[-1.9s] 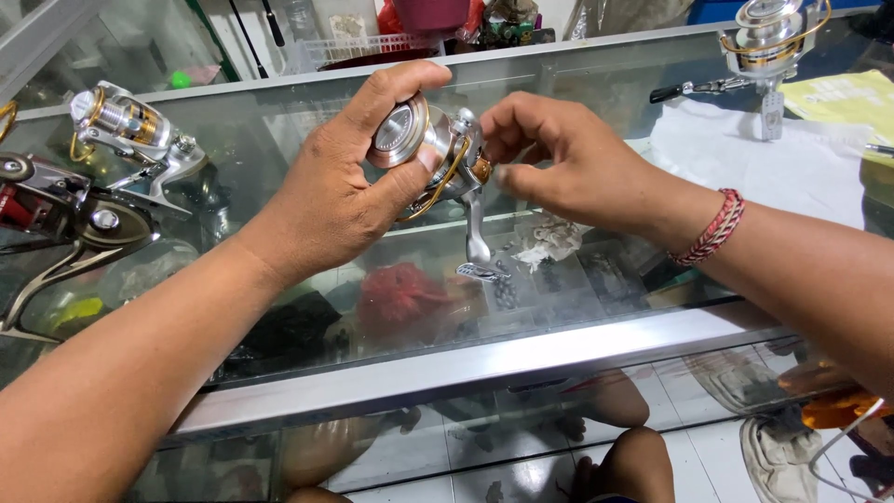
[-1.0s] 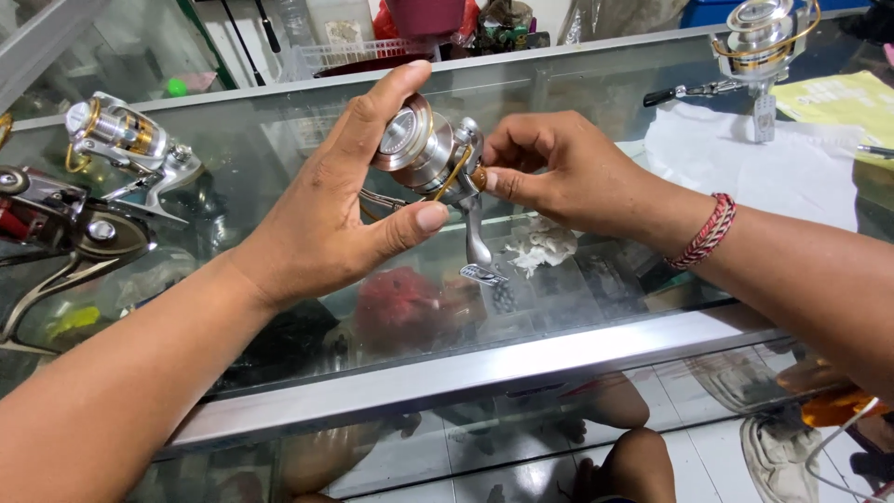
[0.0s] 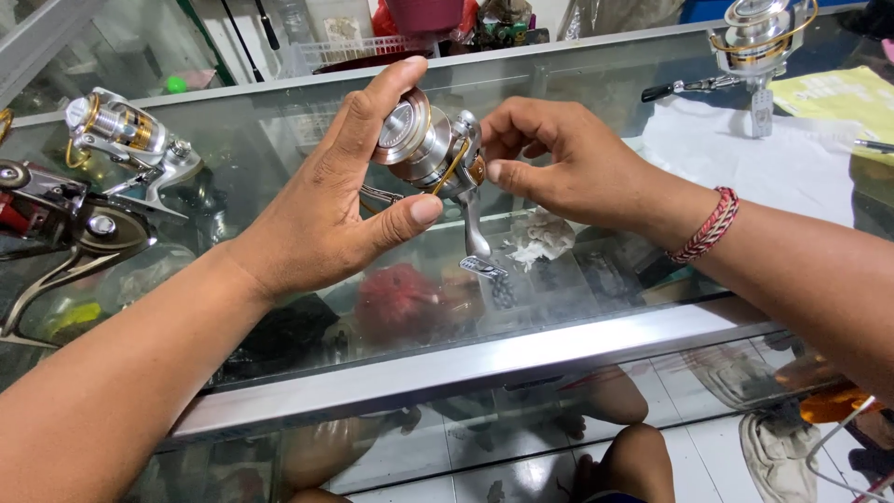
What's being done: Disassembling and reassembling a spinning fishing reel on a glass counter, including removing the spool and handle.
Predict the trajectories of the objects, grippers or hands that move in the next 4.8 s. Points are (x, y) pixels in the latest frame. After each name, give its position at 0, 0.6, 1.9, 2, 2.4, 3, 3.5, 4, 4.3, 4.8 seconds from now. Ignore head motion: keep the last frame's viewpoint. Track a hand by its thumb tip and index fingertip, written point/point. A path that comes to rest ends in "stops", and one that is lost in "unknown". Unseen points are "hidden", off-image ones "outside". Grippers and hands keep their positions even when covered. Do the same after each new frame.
right hand: (487, 169)/(474, 157) (486, 177)/(473, 157) (479, 180)/(477, 157) (473, 176)/(475, 165) (492, 174)/(473, 158) (515, 131)/(483, 100) (477, 170)/(479, 164) (477, 169)/(476, 161) (478, 172)/(483, 167) (489, 167)/(476, 145)

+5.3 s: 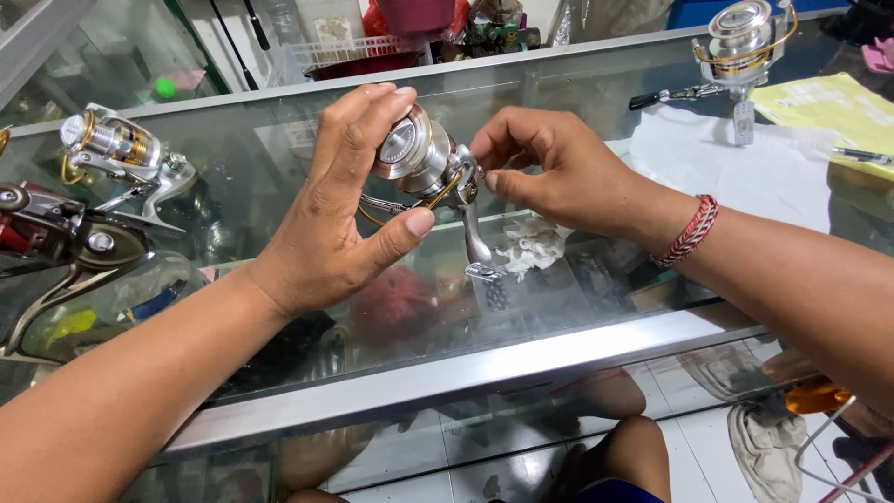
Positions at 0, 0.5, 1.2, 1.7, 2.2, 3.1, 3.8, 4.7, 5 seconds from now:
right hand: (482, 177)/(470, 167) (478, 183)/(470, 169) (496, 172)/(475, 155) (476, 164)/(475, 175) (499, 169)/(473, 151) (474, 170)/(469, 167) (475, 172)/(466, 165) (482, 162)/(466, 149) (473, 169)/(468, 164)

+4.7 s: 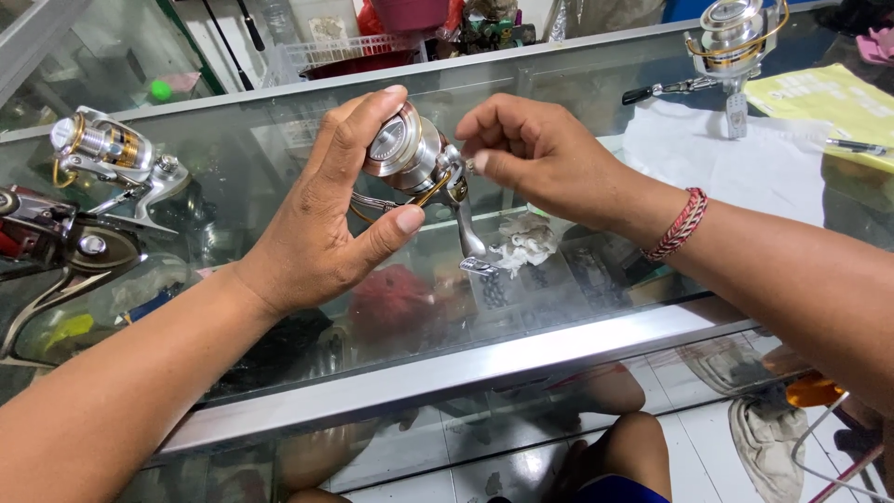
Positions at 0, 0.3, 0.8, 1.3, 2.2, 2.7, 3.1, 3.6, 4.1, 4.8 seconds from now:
silver spinning reel body with gold bail: (446, 176) (446, 177) (447, 177) (446, 176) (442, 179) (441, 176) (439, 177) stops
small handle screw cap: (471, 165) (468, 164) (468, 165) (474, 153) (500, 158) (504, 164) hidden hidden hidden (502, 176)
reel crank handle with black knob: (372, 203) (373, 203) (373, 204) (371, 203) (368, 208) (365, 205) (356, 204) hidden hidden (320, 202)
left hand: (416, 214)/(399, 97) (416, 213)/(399, 96) (414, 213)/(401, 98) (414, 213)/(400, 98) (425, 230)/(388, 87) (413, 217)/(375, 79) (413, 215)/(377, 92) (411, 208)/(375, 94) (361, 224)/(372, 71) (373, 140)/(384, 134)
right hand: (473, 159)/(458, 145) (465, 165)/(460, 161) (466, 169)/(458, 163) (475, 160)/(467, 150) (504, 162)/(489, 169) (503, 171)/(498, 169) (505, 169)/(489, 145) (422, 156)/(391, 120) (413, 172)/(399, 74) (474, 283)/(457, 267)

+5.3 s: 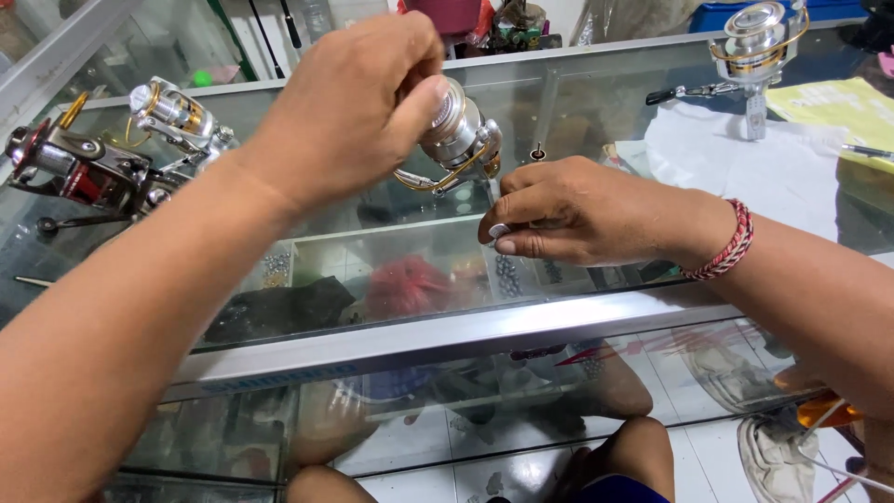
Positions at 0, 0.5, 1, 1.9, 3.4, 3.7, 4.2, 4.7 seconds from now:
round silver drag knob: (443, 105) (438, 105) (430, 107) (431, 105) (434, 109) (433, 110) (435, 112) (471, 83)
reel crank handle with black knob: (411, 179) (407, 178) (407, 177) (388, 174) (380, 178) (393, 182) (410, 183) (419, 180)
left hand: (434, 84)/(422, 85) (430, 121)/(439, 121) (389, 107)/(409, 98) (414, 98)/(436, 90) (420, 105)/(421, 105) (419, 91)/(412, 106) (416, 95)/(406, 107) (459, 77)/(448, 81)

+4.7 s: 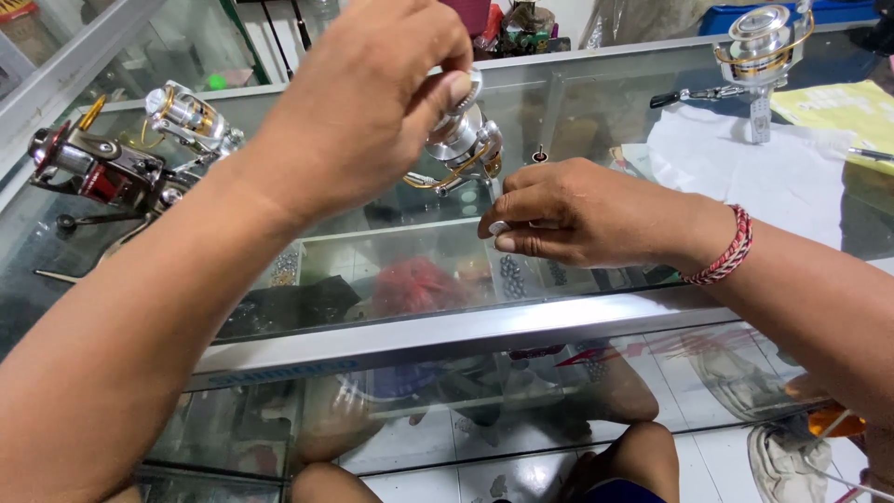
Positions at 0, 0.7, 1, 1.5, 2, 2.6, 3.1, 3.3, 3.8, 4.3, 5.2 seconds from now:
silver spinning reel body with gold bail: (475, 152) (499, 167) (499, 167) (499, 167) (499, 167) (476, 155) (464, 141) (468, 145) (471, 145) (471, 145) (467, 127)
silver reel spool: (455, 131) (451, 127) (448, 124) (443, 119) (441, 117) (440, 109) (480, 22) (506, 59) (525, 107) (512, 104) (512, 104)
round silver drag knob: (468, 87) (538, 97) (557, 90) (594, 140) stops
reel crank handle with black knob: (418, 180) (405, 176) (398, 173) (387, 169) (397, 175) (407, 179) (391, 170) (391, 175) (393, 174) (393, 174) (424, 177)
left hand: (456, 80)/(445, 84) (528, 92)/(523, 95) (545, 90)/(541, 68) (410, 101)/(420, 53) (433, 154)/(468, 75) (429, 135)/(462, 77) (459, 35)/(411, 35) (493, 77)/(503, 43) (497, 133)/(517, 95) (495, 39)/(494, 40) (412, 211)/(406, 137)
right hand: (503, 249)/(483, 237) (548, 135)/(540, 64) (551, 109)/(556, 72) (592, 156)/(589, 131) (544, 251)/(512, 206) (503, 243)/(502, 237) (504, 242)/(503, 234) (523, 250)/(499, 240) (624, 52)/(597, 50) (551, 183)/(527, 154) (508, 227)/(492, 225)

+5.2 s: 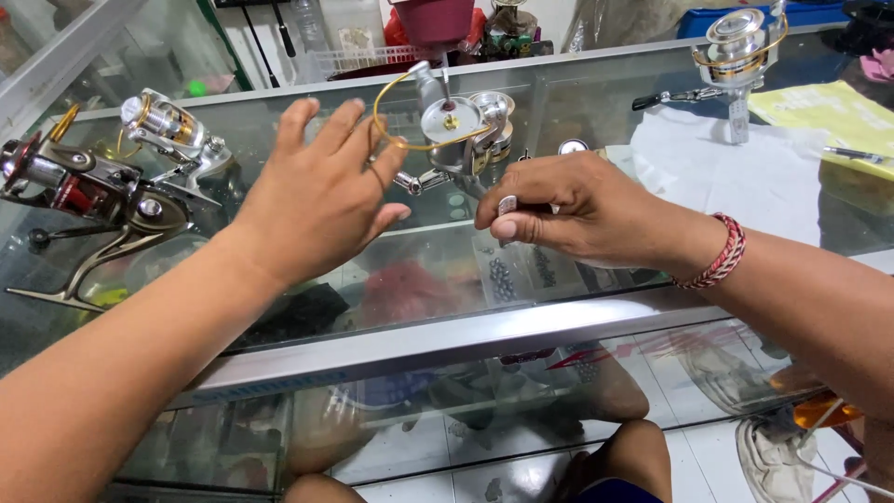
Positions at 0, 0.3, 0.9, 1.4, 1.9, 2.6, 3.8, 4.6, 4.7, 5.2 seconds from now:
silver spinning reel body with gold bail: (453, 131) (465, 125) (465, 108) (456, 131) (427, 172) (426, 168) (542, 114) (488, 191) (490, 186) (334, 72)
reel crank handle with black knob: (411, 182) (432, 175) (418, 161) (407, 188) (364, 276) (360, 274) (407, 216) stops
left hand: (400, 216)/(391, 143) (436, 188)/(413, 165) (424, 179)/(390, 184) (474, 210)/(438, 86) (449, 218)/(455, 153) (449, 201)/(455, 180) (421, 170)/(431, 160) (485, 262)/(487, 106) (486, 258)/(497, 126) (360, 128)/(352, 59)
right hand: (495, 230)/(479, 228) (506, 219)/(489, 218) (510, 224)/(492, 220) (476, 262)/(479, 253) (494, 298)/(462, 274) (497, 205)/(474, 142) (504, 156)/(521, 75) (475, 235)/(499, 154) (478, 234)/(489, 147) (485, 240)/(448, 207)

